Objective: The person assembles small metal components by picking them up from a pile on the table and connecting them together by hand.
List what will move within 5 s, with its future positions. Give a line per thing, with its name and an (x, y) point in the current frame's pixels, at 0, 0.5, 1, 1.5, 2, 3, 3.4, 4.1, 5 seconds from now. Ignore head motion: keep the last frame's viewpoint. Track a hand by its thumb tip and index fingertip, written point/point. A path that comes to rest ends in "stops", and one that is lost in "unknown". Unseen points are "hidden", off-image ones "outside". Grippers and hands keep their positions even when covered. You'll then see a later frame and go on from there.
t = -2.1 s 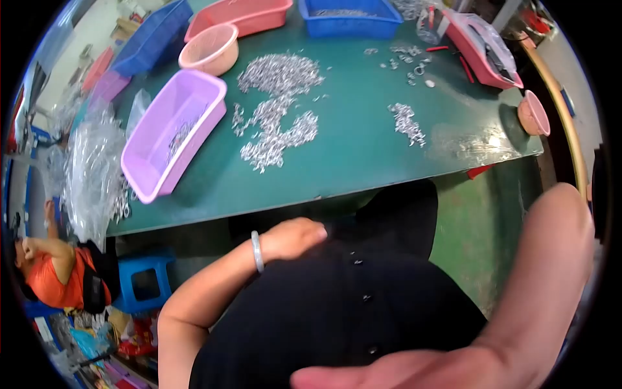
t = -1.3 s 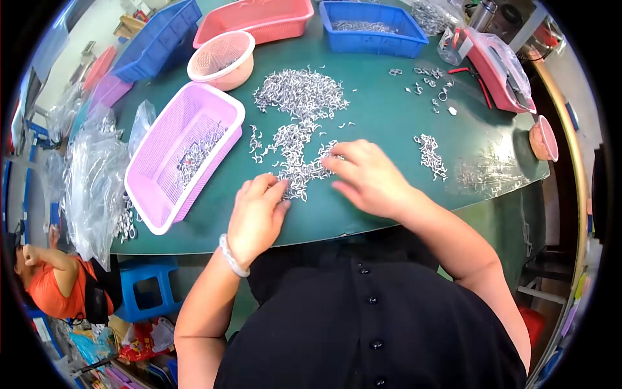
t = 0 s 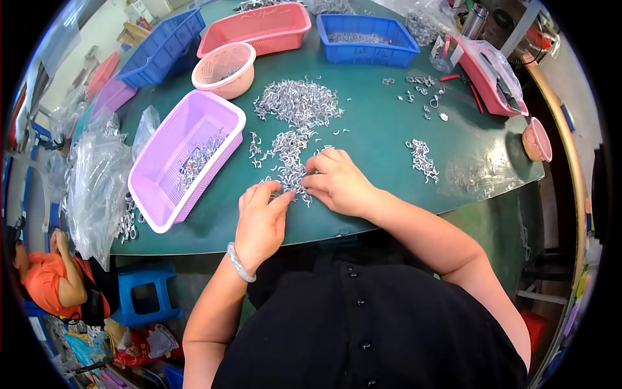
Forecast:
bunch of small silver clasp parts: hidden hidden hidden hidden hidden (315, 165) (314, 135) (312, 153) (296, 165)
left hand: (282, 208)/(291, 195) (279, 205)/(285, 194) (275, 206)/(279, 196) (276, 205)/(281, 194) (273, 183)/(280, 173) (311, 170)/(317, 170) (307, 142)/(317, 144) (305, 155)/(312, 154) (289, 164)/(296, 160)
right hand: (314, 190)/(311, 186) (311, 190)/(309, 185) (308, 190)/(305, 189) (307, 192)/(305, 189) (305, 179)/(304, 176) (322, 165)/(316, 144) (323, 139)/(313, 114) (320, 156)/(318, 147) (341, 171)/(339, 169)

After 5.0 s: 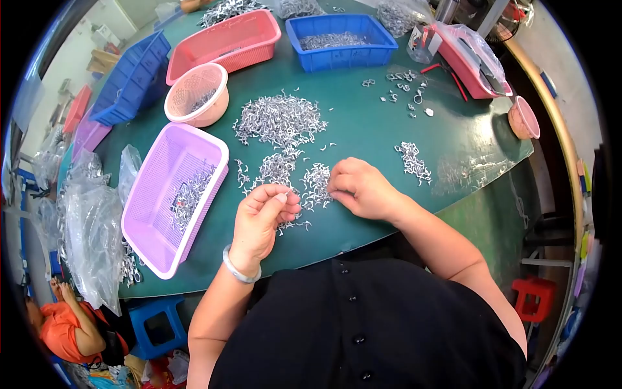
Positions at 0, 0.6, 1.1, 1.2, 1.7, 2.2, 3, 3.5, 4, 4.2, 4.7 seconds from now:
bunch of small silver clasp parts: (289, 195) (287, 208) (314, 206) (314, 207) (315, 208) (294, 212) (320, 213) (314, 212) (305, 217) stops
left hand: (281, 195)/(288, 190) (285, 208)/(292, 199) (307, 205)/(314, 207) (307, 205)/(313, 206) (307, 205)/(311, 207) (292, 211)/(299, 204) (312, 211)/(319, 214) (308, 211)/(314, 214) (302, 214)/(306, 212) stops
right hand: (335, 193)/(332, 190) (325, 199)/(325, 198) (323, 202)/(324, 201) (324, 203)/(323, 202) (325, 210)/(321, 205) (332, 208)/(332, 205) (328, 217)/(329, 211) (334, 204)/(333, 197) (335, 204)/(336, 202) stops

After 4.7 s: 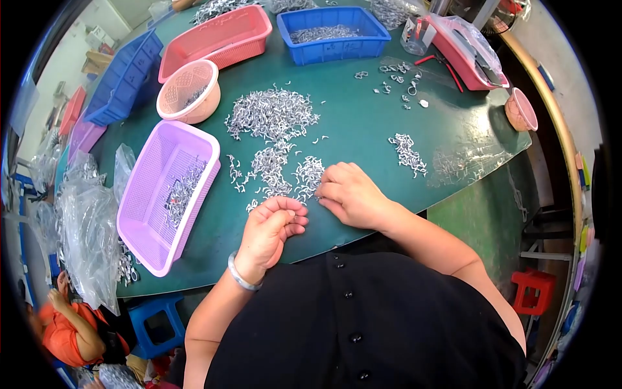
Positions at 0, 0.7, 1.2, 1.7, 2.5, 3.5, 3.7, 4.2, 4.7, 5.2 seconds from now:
bunch of small silver clasp parts: (294, 215) (295, 214) (314, 198) (316, 200) (292, 209) (293, 210) (291, 211) (293, 222) hidden hidden
left hand: (292, 212)/(299, 206) (293, 211)/(301, 209) (310, 200)/(316, 200) (314, 206)/(316, 199) (289, 206)/(291, 199) (291, 206)/(299, 204) (290, 207)/(298, 205) (296, 210)/(305, 208) (312, 204)/(318, 210) (305, 200)/(310, 204)
right hand: (325, 201)/(323, 197) (326, 196)/(320, 195) (321, 195)/(314, 190) (323, 200)/(320, 197) (326, 198)/(325, 198) (349, 185)/(348, 182) (332, 193)/(329, 192) (332, 193)/(328, 193) (328, 203)/(326, 199) (320, 195)/(316, 189)

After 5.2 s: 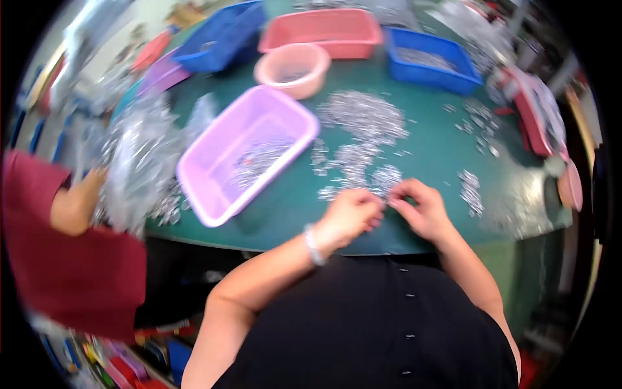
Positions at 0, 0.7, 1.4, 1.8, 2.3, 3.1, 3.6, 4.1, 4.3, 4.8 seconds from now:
bunch of small silver clasp parts: hidden (387, 203) (376, 206) (383, 220) (380, 217) (380, 220) (384, 215) (374, 214) (373, 209) (374, 216)
left hand: (381, 202)/(383, 208) (383, 200)/(386, 202) (374, 202)/(379, 198) (389, 203)/(395, 209) (388, 202)/(392, 205) (389, 207)/(397, 209) (388, 202)/(390, 206) (378, 201)/(378, 204) (373, 206)/(372, 203) (380, 204)/(386, 200)
right hand: (395, 202)/(395, 196) (404, 202)/(401, 197) (407, 198)/(401, 182) (405, 201)/(400, 179) (404, 203)/(399, 191) (405, 203)/(401, 199) (409, 202)/(404, 199) (415, 204)/(415, 201) (411, 205)/(412, 202) (413, 197)/(411, 198)

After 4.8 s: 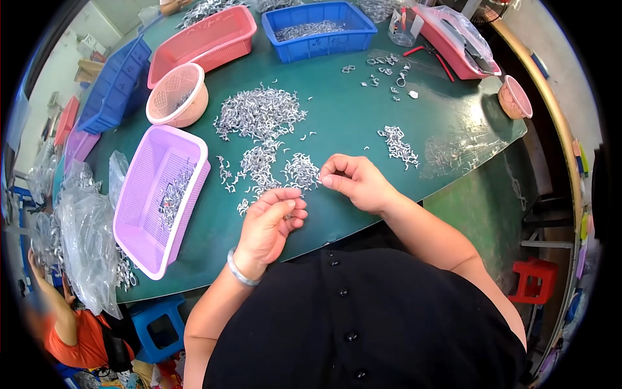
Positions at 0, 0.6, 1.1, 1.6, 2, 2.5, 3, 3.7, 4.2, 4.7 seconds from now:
left hand: (290, 201)/(296, 193) (297, 189)/(306, 190) (301, 189)/(307, 195) (291, 195)/(292, 198) (288, 201)/(289, 199) (299, 193)/(306, 198) (300, 199)/(305, 199) (294, 200)/(300, 197) (294, 196)/(302, 197) (302, 193)/(309, 197)
right hand: (323, 180)/(323, 181) (316, 179)/(315, 185) (312, 184)/(312, 189) (327, 179)/(328, 178) (320, 189)/(324, 185) (318, 195)/(318, 191) (330, 177)/(330, 174) (327, 180)/(328, 177) (324, 185)/(326, 182) (323, 195)/(322, 189)

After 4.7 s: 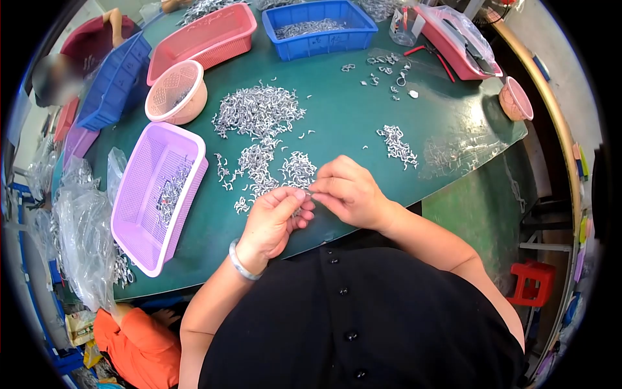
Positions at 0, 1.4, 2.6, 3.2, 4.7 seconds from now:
bunch of small silver clasp parts: (296, 211) (284, 205) (301, 230) (303, 219) (278, 211)
left hand: (299, 191)/(307, 196) (287, 187)/(292, 190) (304, 214)/(314, 215) (306, 204)/(312, 202) (278, 194)/(289, 195)
right hand: (320, 194)/(319, 188) (323, 189)/(321, 186) (321, 211)/(320, 209) (319, 202)/(324, 196) (325, 167)/(323, 165)

